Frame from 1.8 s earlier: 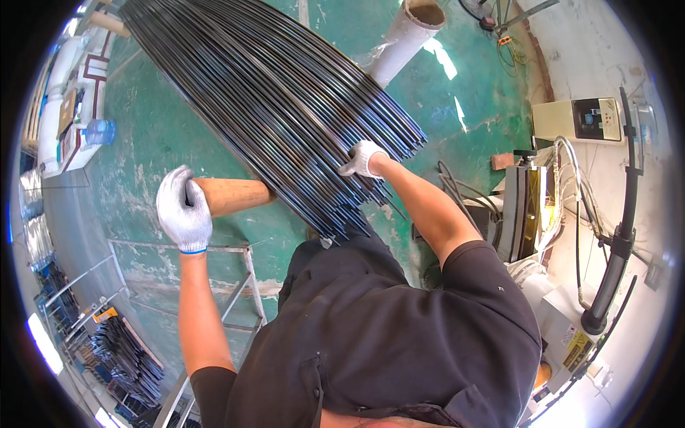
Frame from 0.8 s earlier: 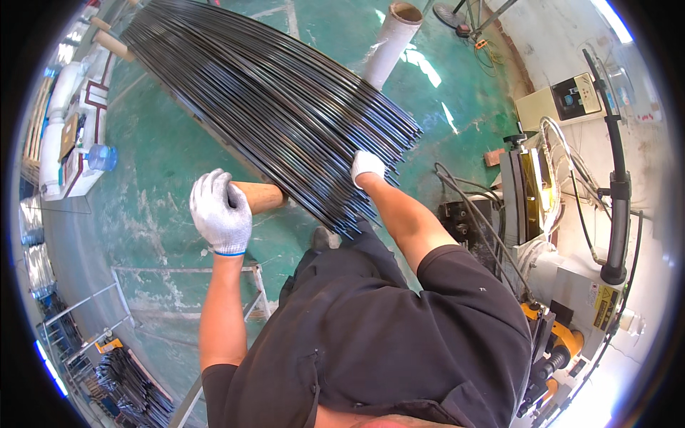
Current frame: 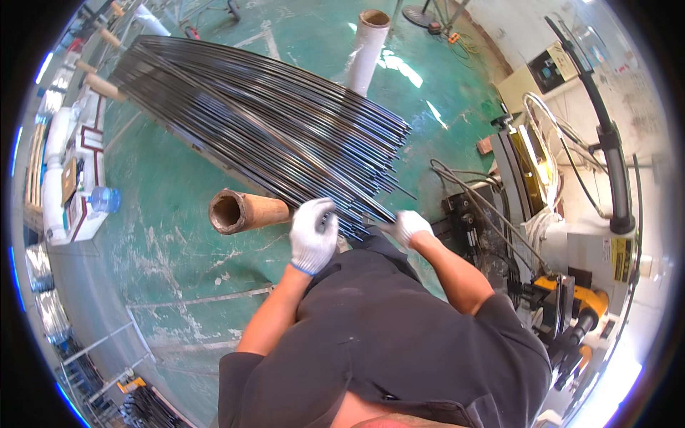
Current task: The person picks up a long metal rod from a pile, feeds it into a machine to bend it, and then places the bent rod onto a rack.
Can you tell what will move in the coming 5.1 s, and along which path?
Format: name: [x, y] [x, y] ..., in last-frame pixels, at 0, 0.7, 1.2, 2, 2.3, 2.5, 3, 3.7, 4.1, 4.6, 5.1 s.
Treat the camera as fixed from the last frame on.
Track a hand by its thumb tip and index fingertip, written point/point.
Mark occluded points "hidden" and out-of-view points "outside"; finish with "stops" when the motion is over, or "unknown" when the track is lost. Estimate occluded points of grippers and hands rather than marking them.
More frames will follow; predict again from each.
bundle of dark metal rods: [252, 121] [413, 286] [514, 332] [552, 315] [555, 307] [558, 305] [555, 308] [558, 304] [558, 300] [547, 280] [575, 238]
left hand: [331, 216]/[332, 207] [367, 208]/[369, 219] [536, 265]/[537, 263] [559, 237]/[562, 237] [563, 201]/[562, 206] [560, 195]/[561, 201] [565, 211]/[564, 219] [566, 215]/[566, 222] [565, 220]/[565, 223] [563, 217]/[556, 216] [499, 69]/[502, 76]
right hand: [379, 225]/[396, 223] [474, 351]/[475, 353] [503, 359]/[504, 354] [558, 341]/[552, 337] [559, 344]/[556, 342] [561, 341]/[559, 339] [559, 347]/[557, 345] [561, 340]/[560, 338] [564, 330]/[558, 326] [560, 338]/[558, 331] [506, 344]/[500, 335]

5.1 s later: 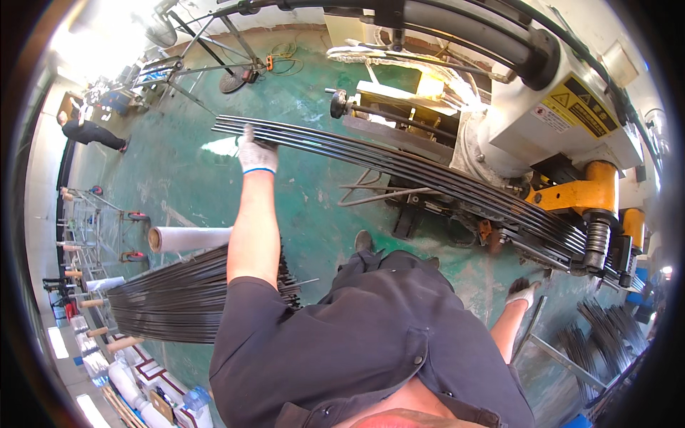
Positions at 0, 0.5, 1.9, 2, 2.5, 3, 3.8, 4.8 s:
bundle of dark metal rods: [471, 190] [439, 176] [540, 244] [540, 244] [584, 238] [583, 234] [586, 235] [595, 243]
left hand: [245, 126]/[257, 122] [217, 123]/[226, 117] [452, 209]/[454, 212] [462, 207]/[463, 210] [448, 225]/[444, 228] [412, 195]/[421, 201] [612, 55]/[568, 30] unknown
right hand: [539, 281]/[525, 277] [503, 313]/[497, 309] [525, 275]/[521, 279] [531, 275]/[526, 277] [606, 255]/[600, 242] [605, 237]/[604, 236] [600, 228]/[597, 228] [598, 222]/[594, 220]

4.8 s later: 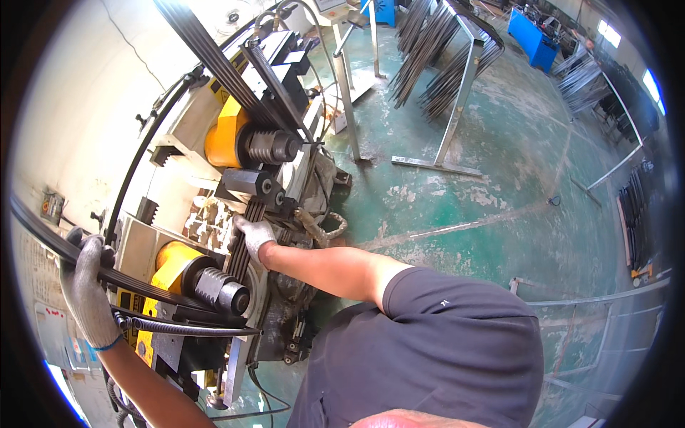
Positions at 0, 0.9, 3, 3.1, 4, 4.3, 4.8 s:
bundle of dark metal rods: [246, 238] [246, 235] [260, 247] [273, 248] [500, 64] [496, 48] [486, 37]
left hand: [89, 241]/[84, 231] [71, 229]/[64, 212] unknown
right hand: [236, 217]/[234, 228] [235, 213]/[235, 226] [250, 242]/[249, 237] [263, 248]/[262, 240] [491, 70]/[492, 74] [494, 52]/[497, 54] [479, 38]/[483, 30]

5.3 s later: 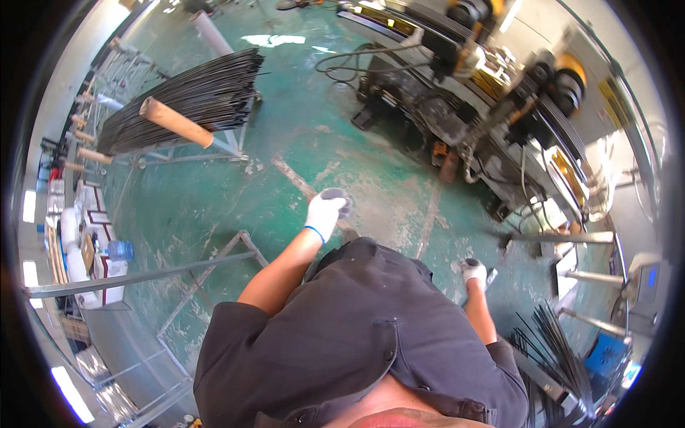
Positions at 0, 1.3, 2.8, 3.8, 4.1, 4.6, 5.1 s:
bundle of dark metal rods: hidden hidden [178, 112] [161, 95] [165, 99] [199, 95] [234, 87]
left hand: [342, 200]/[343, 194] [154, 101]/[148, 104] [153, 92]/[151, 94] [156, 90]/[153, 89] [205, 98]/[204, 100] [189, 92]/[195, 89] [195, 67]/[196, 69]
right hand: [464, 262]/[467, 262] [232, 78]/[238, 60] [230, 110]/[233, 104] [212, 94]/[215, 97] [228, 94]/[243, 90] [330, 91]/[333, 84] [405, 124]/[408, 126]

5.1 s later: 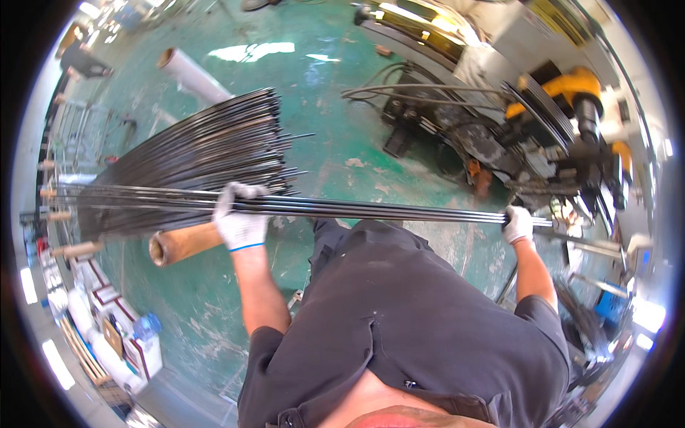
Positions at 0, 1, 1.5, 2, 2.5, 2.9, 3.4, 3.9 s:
bundle of dark metal rods: [316, 208] [457, 124] [499, 129] [490, 111] [486, 112] [489, 114] [486, 117] [476, 119]
left hand: [230, 186]/[234, 190] [421, 26]/[430, 24] [445, 27]/[451, 29] [454, 27]/[463, 31] [472, 43]/[474, 48] [429, 16]/[440, 18] [458, 29]/[463, 32] [488, 49]/[486, 52]
right hand: [505, 215]/[508, 218] [567, 182]/[566, 180] [577, 156]/[571, 151] [584, 155]/[574, 153] [574, 140]/[563, 148] [587, 154]/[576, 159] [590, 160]/[585, 161] [585, 155]/[578, 157]

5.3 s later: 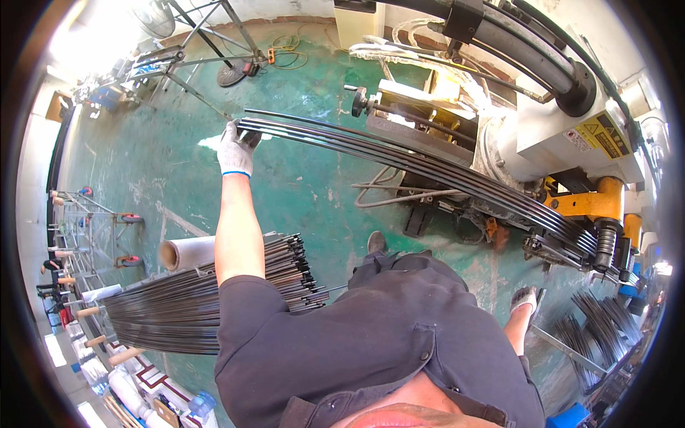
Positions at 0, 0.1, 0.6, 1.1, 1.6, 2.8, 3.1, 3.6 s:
bundle of dark metal rods: [476, 184] [477, 185] [479, 189] [523, 208] [539, 245] [574, 222] [572, 214] [579, 224]
left hand: [227, 123]/[240, 120] [225, 121]/[239, 118] [237, 116]/[247, 112] [219, 126]/[237, 119] [423, 207]/[432, 211] [454, 215]/[454, 218] [445, 194]/[455, 195] [550, 150]/[549, 139]
right hand: [533, 284]/[523, 290] [531, 283]/[522, 288] [522, 313]/[514, 316] [526, 290]/[523, 292] [532, 285]/[527, 292] [608, 239]/[608, 237] stops

